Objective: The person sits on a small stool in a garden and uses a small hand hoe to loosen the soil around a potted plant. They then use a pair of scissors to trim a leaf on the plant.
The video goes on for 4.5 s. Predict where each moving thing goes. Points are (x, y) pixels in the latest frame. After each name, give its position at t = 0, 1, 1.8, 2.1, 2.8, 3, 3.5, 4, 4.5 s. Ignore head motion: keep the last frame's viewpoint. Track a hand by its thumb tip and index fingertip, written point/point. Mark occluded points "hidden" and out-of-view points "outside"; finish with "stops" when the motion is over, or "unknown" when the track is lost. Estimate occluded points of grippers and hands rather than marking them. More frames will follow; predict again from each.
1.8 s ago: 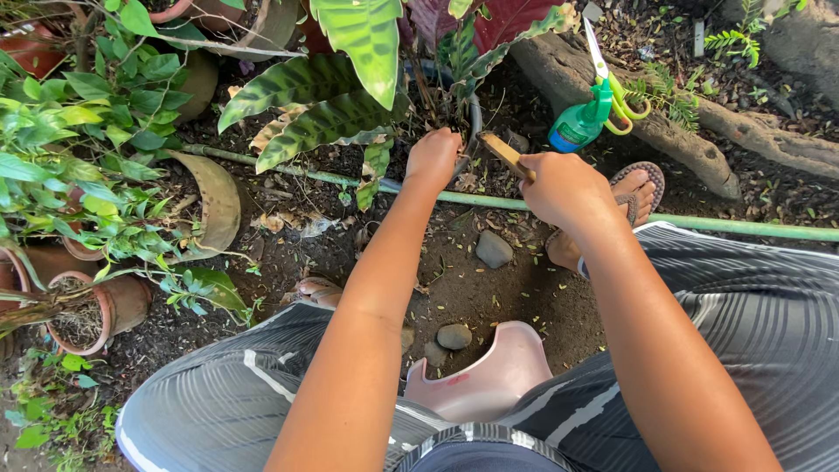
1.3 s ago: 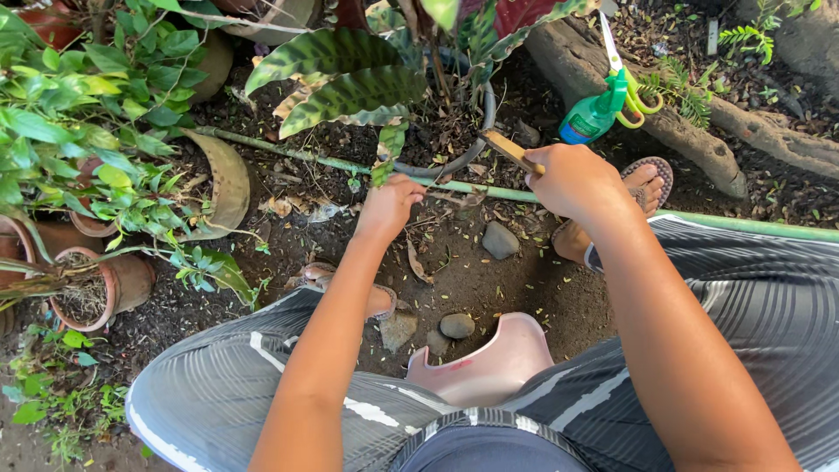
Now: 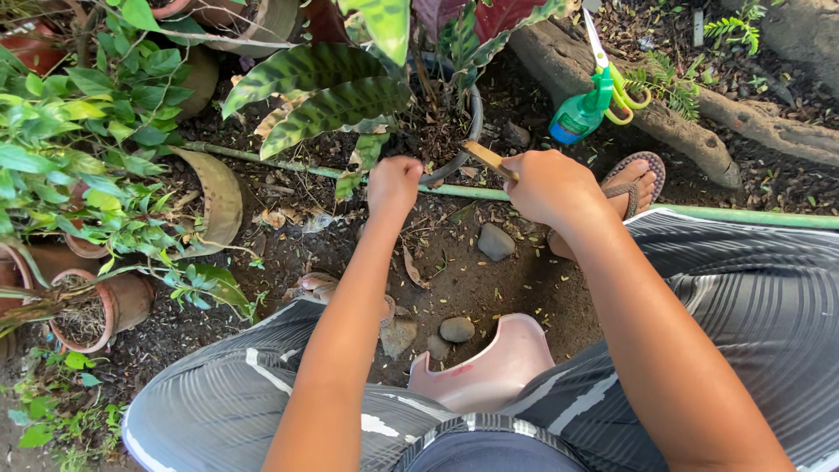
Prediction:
small hand hoe with wooden handle: (486, 157) (446, 168) (443, 168) (442, 169) (451, 163) (453, 162) (459, 158) (457, 145) (454, 132)
right hand: (511, 189)/(502, 165) (466, 189)/(470, 186) (451, 158)/(466, 142) (468, 184)/(466, 175) (453, 124)/(456, 117) (449, 135)/(454, 132) (484, 186)/(478, 168) (500, 121)/(500, 118) (482, 168)/(459, 131)

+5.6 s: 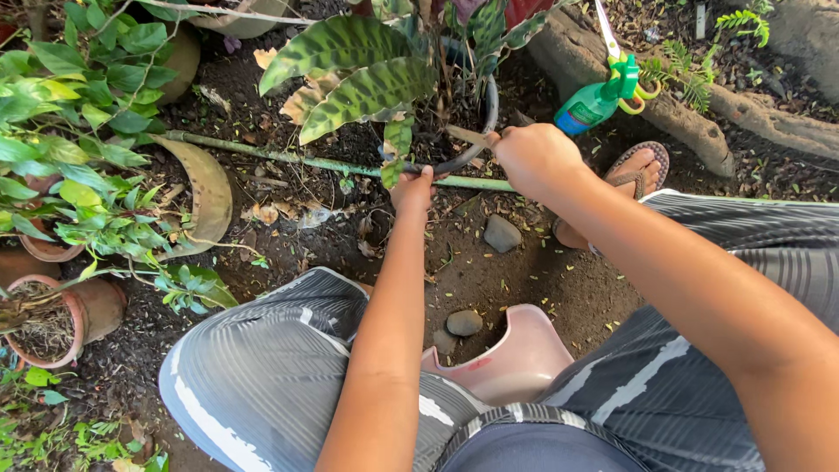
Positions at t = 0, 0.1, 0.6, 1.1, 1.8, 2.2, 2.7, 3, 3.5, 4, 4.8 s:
small hand hoe with wooden handle: (468, 136) (468, 145) (462, 166) (522, 169) (528, 178) (527, 174) (530, 177) (531, 175) (529, 167) (485, 115) (526, 167)
left hand: (430, 170)/(424, 178) (428, 175)/(412, 179) (435, 161)/(411, 144) (390, 179)/(387, 175) (449, 153)/(450, 126) (437, 147)/(437, 143) (384, 187)/(385, 184) (434, 168)/(427, 163) (459, 161)/(460, 152) (432, 185)/(428, 180) (486, 156)/(482, 155)
right hand: (514, 160)/(494, 135) (515, 167)/(492, 141) (512, 197)/(488, 163) (583, 195)/(563, 183) (576, 199)/(573, 196) (575, 197)/(572, 192) (580, 198)/(579, 194) (580, 200)/(577, 192) (580, 192)/(575, 185) (530, 150)/(506, 121) (596, 189)/(538, 168)

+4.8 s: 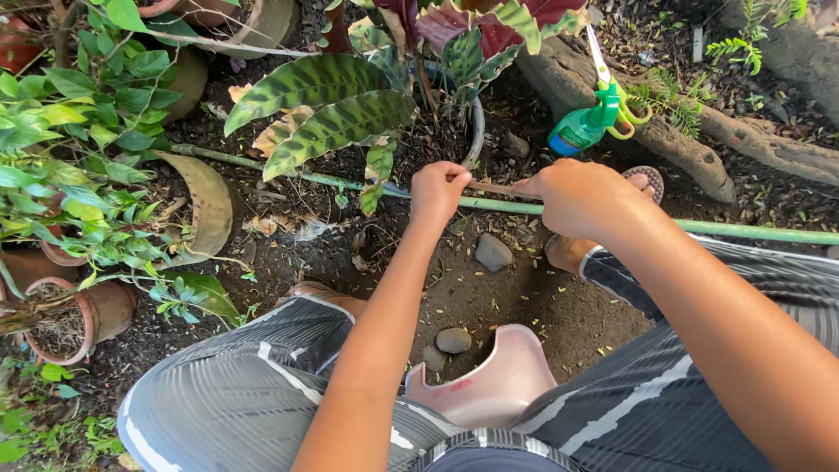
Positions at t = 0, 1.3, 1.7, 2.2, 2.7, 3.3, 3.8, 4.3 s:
small hand hoe with wooden handle: (498, 190) (482, 136) (504, 114) (490, 138) (493, 158) (512, 179) (512, 171) (513, 178)
left hand: (468, 175)/(465, 173) (442, 199)/(436, 200) (443, 211)/(435, 221) (443, 211)/(434, 229) (444, 205)/(438, 222) (480, 97)/(473, 88) (473, 108)/(472, 109) (472, 117)/(469, 114)
right hand: (566, 215)/(512, 190) (523, 168)/(493, 141) (541, 145)/(518, 116) (510, 171)/(510, 163) (542, 183)/(510, 161) (563, 211)/(553, 198) (559, 209)/(552, 195) (569, 208)/(543, 190)

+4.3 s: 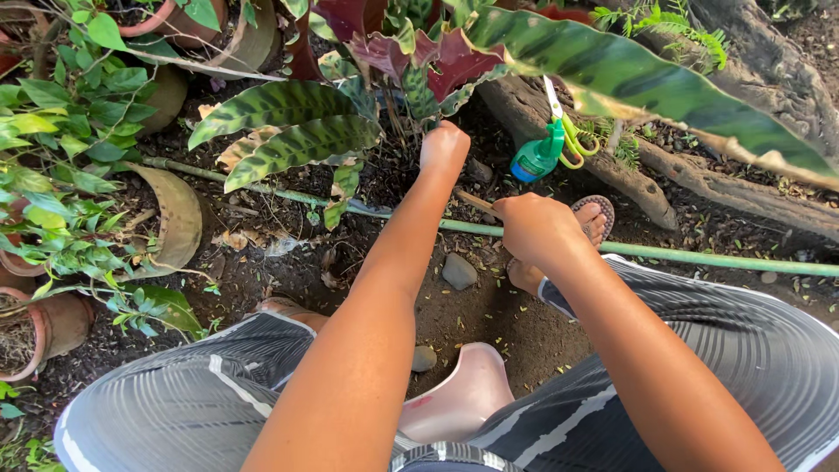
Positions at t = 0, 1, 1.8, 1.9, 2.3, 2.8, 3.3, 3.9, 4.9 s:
small hand hoe with wooden handle: (476, 203) (487, 198) (507, 251) (517, 240) (449, 162) (431, 157) (463, 165) (471, 201) (471, 201)
scissors with yellow-green handles: (561, 118) (561, 118) (561, 118) (561, 118) (561, 118) (561, 118) (561, 118) (568, 119) (486, 209)
narrow withered leaf on a long stem: (461, 96) (461, 96) (433, 215) (434, 214) (423, 223) (425, 220) (429, 220) (425, 222) (402, 235)
left hand: (443, 145)/(440, 142) (419, 134)/(427, 141) (416, 164)/(419, 165) (418, 166)/(421, 168) (411, 164)/(414, 173) (417, 165)/(415, 172) (415, 164)/(424, 174) (427, 174)/(428, 182) (419, 178)/(426, 188)
right hand: (523, 234)/(501, 215) (523, 226)/(499, 200) (540, 249)/(525, 240) (562, 244)/(538, 232) (492, 207)/(468, 173) (484, 202)/(450, 165) (497, 210)/(484, 182) (590, 144)/(602, 149) (528, 257)/(504, 252)

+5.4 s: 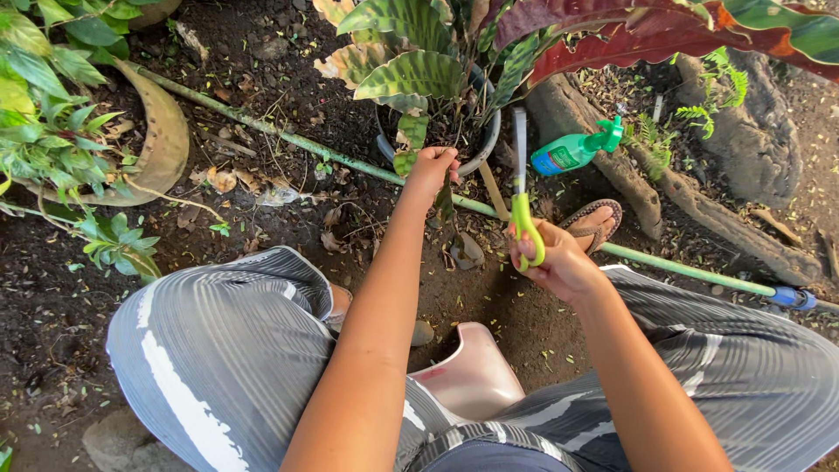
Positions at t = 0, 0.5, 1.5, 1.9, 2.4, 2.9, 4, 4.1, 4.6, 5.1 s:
scissors with yellow-green handles: (520, 194) (493, 175) (510, 214) (496, 206) (495, 191) (457, 158) (472, 191) (472, 180) (461, 171) (458, 171)
narrow withered leaf on a long stem: (444, 201) (438, 198) (338, 226) hidden hidden hidden hidden hidden hidden hidden
small green patterned leaf: (409, 142) (409, 142) (409, 142) (432, 137) (404, 139) (400, 136) (409, 186) stops
gray-green leaf with dry brown edges: (402, 104) (402, 104) (402, 104) (402, 104) (402, 104) (402, 104) (389, 101) (369, 109) (364, 119) (345, 115)
left hand: (454, 149)/(455, 155) (449, 148)/(452, 153) (359, 182)/(348, 175) (429, 122)/(415, 149) (375, 163)/(367, 167) (372, 156)/(370, 162) (372, 93)/(371, 96) (359, 103)/(357, 108) (352, 113)/(351, 120) (322, 112)/(324, 118)
right hand: (527, 236)/(518, 233) (513, 182)/(509, 218) (515, 231)/(517, 254) (492, 226)/(496, 249) (486, 206)/(491, 228) (455, 163)/(455, 198) (483, 194)/(460, 233) (481, 183)/(464, 225) (464, 167)/(453, 211) (448, 179)/(446, 213)

